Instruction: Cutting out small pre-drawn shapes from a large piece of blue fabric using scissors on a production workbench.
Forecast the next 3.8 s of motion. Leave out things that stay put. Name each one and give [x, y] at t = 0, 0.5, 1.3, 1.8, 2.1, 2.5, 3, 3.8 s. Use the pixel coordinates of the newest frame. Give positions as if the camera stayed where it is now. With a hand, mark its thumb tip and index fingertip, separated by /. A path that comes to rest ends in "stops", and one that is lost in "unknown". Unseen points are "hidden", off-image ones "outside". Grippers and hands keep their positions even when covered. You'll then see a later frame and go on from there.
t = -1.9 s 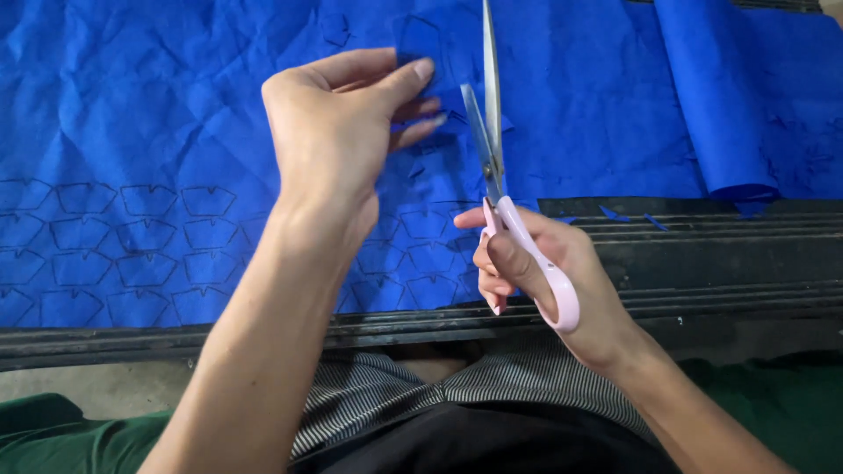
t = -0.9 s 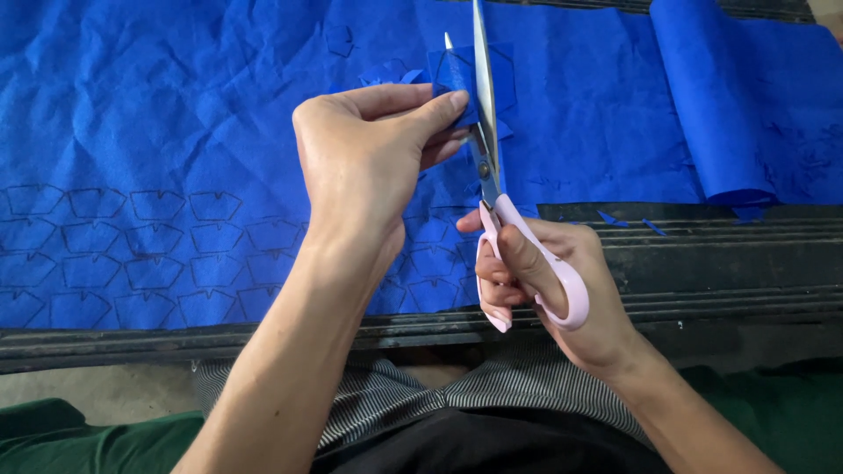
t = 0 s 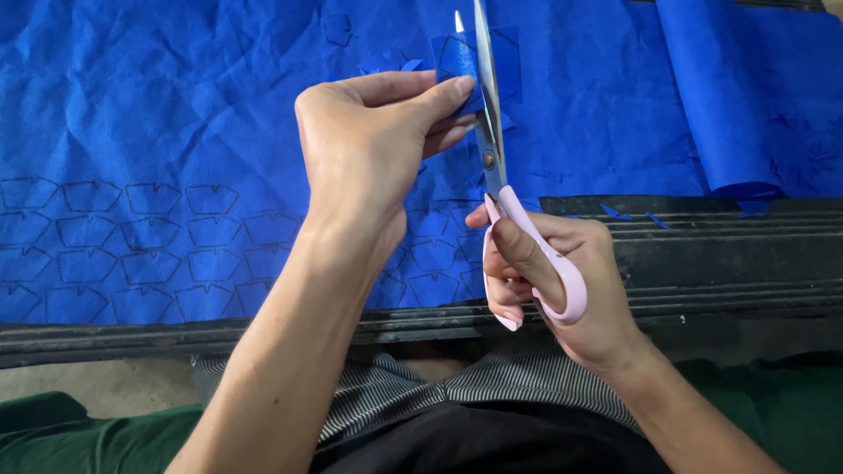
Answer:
pink-handled scissors: [491, 167] [488, 172] [485, 177] [469, 218] [464, 227] [461, 222] [484, 176] [482, 161]
small blue fabric piece with drawn outline: [468, 70] [460, 79] [456, 96] [435, 155] [427, 170] [415, 160] [409, 131] [442, 88]
left hand: [476, 79]/[452, 84] [472, 71]/[454, 86] [462, 85]/[449, 97] [443, 146]/[433, 158] [432, 161]/[411, 166] [422, 156]/[402, 157] [412, 144]/[418, 136] [458, 91]/[445, 88]
right hand: [497, 224]/[469, 230] [489, 230]/[470, 237] [494, 239]/[472, 242] [472, 257]/[462, 281] [457, 257]/[491, 317] [454, 257]/[485, 310] [480, 229]/[480, 244] [502, 212]/[449, 222]

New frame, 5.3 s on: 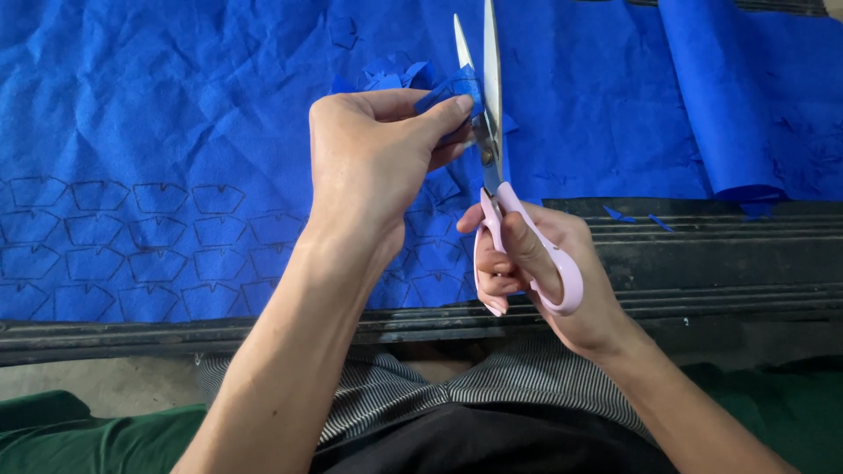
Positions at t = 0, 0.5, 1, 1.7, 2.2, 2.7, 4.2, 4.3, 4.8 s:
pink-handled scissors: [489, 163] [491, 166] [484, 170] [479, 180] [481, 180] [482, 177] [484, 182] [484, 182] [492, 179]
small blue fabric piece with drawn outline: [452, 92] [454, 93] [448, 102] [430, 98] [444, 88] [446, 90] stops
left hand: [472, 96]/[463, 117] [473, 99]/[469, 124] [468, 107]/[463, 126] [440, 116]/[421, 132] [459, 104]/[437, 143] [462, 106]/[424, 150] [458, 103]/[461, 120] [458, 103]/[461, 120] [447, 92]/[446, 100]
right hand: [507, 217]/[463, 234] [495, 220]/[473, 240] [485, 222]/[477, 249] [494, 227]/[450, 246] [504, 231]/[451, 249] [505, 227]/[454, 247] [491, 238]/[474, 260] [487, 239]/[481, 265] [511, 230]/[464, 250]

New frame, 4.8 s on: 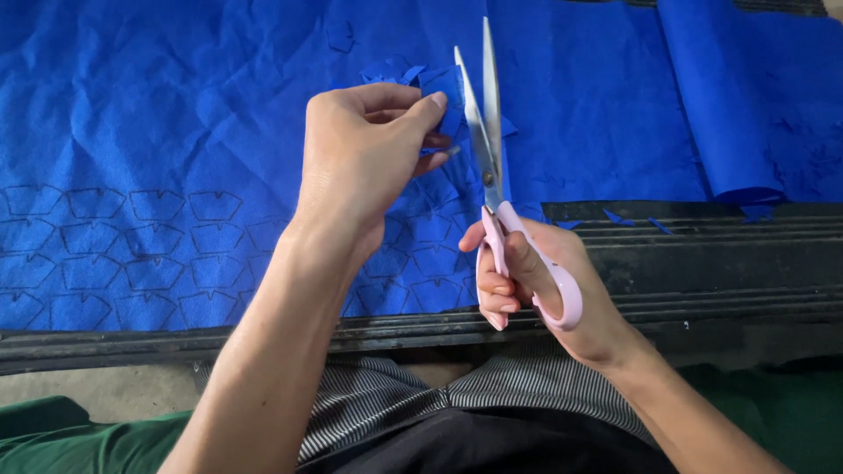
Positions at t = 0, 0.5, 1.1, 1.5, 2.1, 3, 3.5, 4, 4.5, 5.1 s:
pink-handled scissors: [490, 184] [482, 185] [478, 185] [474, 187] [475, 188] [476, 192] [481, 197] [484, 194] [489, 188] [477, 164]
small blue fabric piece with drawn outline: [444, 99] [451, 111] [448, 116] [443, 122] [445, 125] [445, 123] [449, 131] [454, 134] [454, 136] [438, 132]
left hand: [445, 96]/[444, 103] [452, 110]/[458, 124] [453, 117]/[455, 134] [446, 119]/[451, 131] [448, 121]/[452, 140] [449, 121]/[454, 141] [451, 132]/[461, 146] [458, 134]/[467, 147] [457, 138]/[459, 150] [433, 151]/[433, 129]
right hand: [509, 237]/[463, 255] [503, 241]/[458, 255] [496, 236]/[461, 259] [488, 235]/[458, 256] [490, 241]/[455, 257] [481, 243]/[466, 264] [494, 252]/[471, 270] [489, 247]/[475, 269] [487, 238]/[480, 263] [463, 225]/[452, 221]

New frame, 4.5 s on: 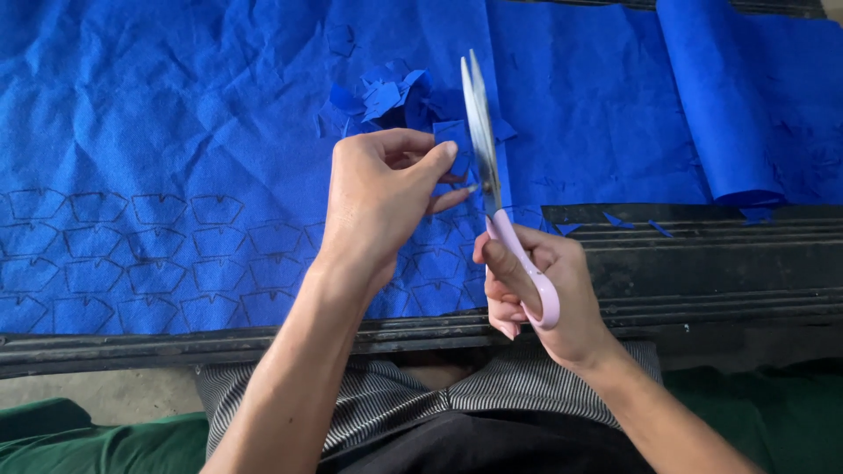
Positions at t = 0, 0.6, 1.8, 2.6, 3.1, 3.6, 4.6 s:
pink-handled scissors: [489, 194] [476, 169] [477, 178] [480, 182] [479, 187] stops
small blue fabric piece with drawn outline: [453, 142] [437, 138] [450, 104] [451, 107] [452, 111] [442, 108] [451, 118]
left hand: [456, 144]/[459, 156] [433, 157]/[433, 135] [455, 109]/[446, 108] [454, 111]/[448, 111] [454, 115]/[447, 112] [449, 100]/[435, 94] [452, 111]/[441, 114]
right hand: [486, 243]/[480, 267] [463, 230]/[452, 226] [495, 232]/[450, 246] [499, 232]/[455, 250] [499, 236]/[467, 261] [515, 248]/[456, 263] [506, 244]/[455, 263]

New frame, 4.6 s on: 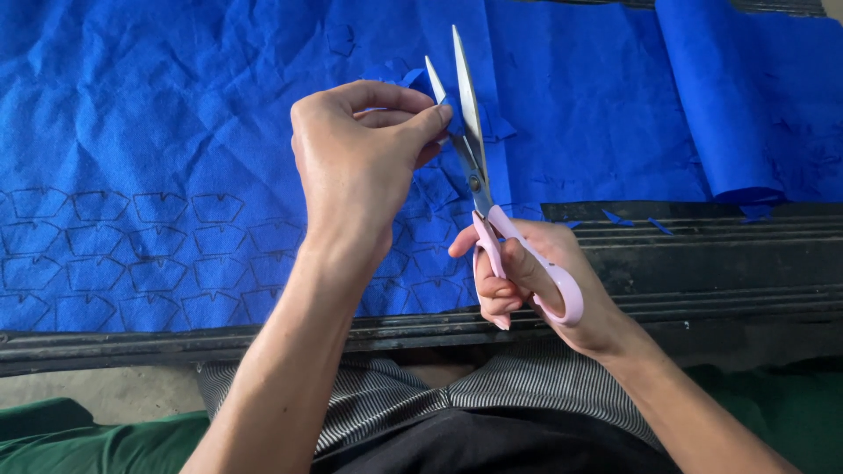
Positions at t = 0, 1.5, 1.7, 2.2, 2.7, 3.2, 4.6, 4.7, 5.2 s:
pink-handled scissors: [477, 190] [476, 190] [479, 193] [538, 99] [487, 121] [468, 146] [489, 137] [487, 139] [479, 164]
small blue fabric piece with drawn outline: [450, 115] [448, 116] [444, 101] [462, 151] [448, 183] [442, 190] [448, 194] [446, 194] [417, 149]
left hand: [451, 107]/[441, 110] [452, 111]/[443, 117] [434, 98]/[418, 79] [440, 149]/[457, 129] [446, 190]/[437, 172] [447, 202]/[438, 167] [459, 202]/[448, 164] [457, 203]/[445, 166] [424, 151]/[417, 134]
right hand: [505, 240]/[455, 260] [496, 241]/[462, 266] [502, 246]/[453, 261] [483, 162]/[493, 138] [449, 194]/[468, 156] [455, 209]/[476, 167] [466, 201]/[484, 159] [462, 203]/[481, 161] [454, 236]/[466, 197]

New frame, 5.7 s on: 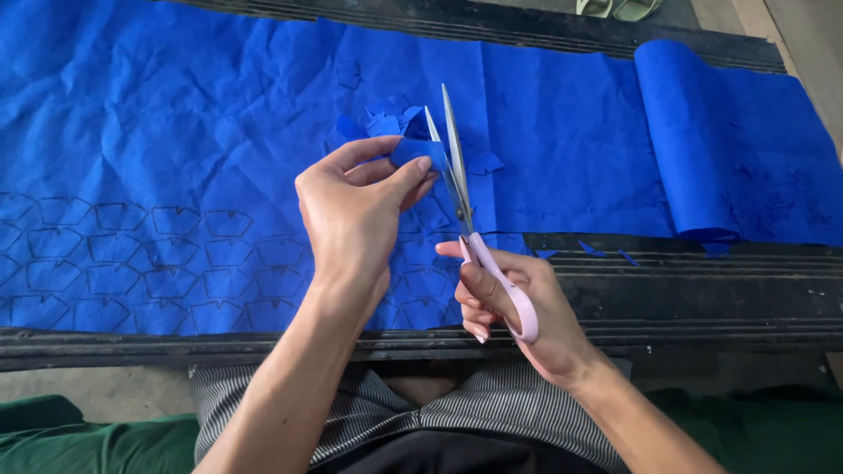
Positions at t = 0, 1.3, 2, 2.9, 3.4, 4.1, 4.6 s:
pink-handled scissors: [464, 220] [466, 230] [463, 234] [482, 217] [477, 216] [472, 202] [480, 172]
small blue fabric piece with drawn outline: [419, 155] [422, 165] [421, 169] [403, 164] [379, 132] hidden hidden
small blue fabric scrap: hidden hidden hidden [430, 213] [430, 213] [442, 212] [438, 235]
left hand: [428, 162]/[404, 141] [431, 173]/[403, 144] [438, 171]/[408, 145] [392, 161]/[389, 155] [386, 140]/[386, 140] [434, 216]/[436, 207] [438, 243]/[440, 218]
right hand: [460, 259]/[440, 271] [466, 269]/[465, 311] [472, 286]/[448, 289] [469, 253]/[470, 285] [462, 261]/[463, 262] [450, 253]/[455, 241] [441, 232]/[470, 202]

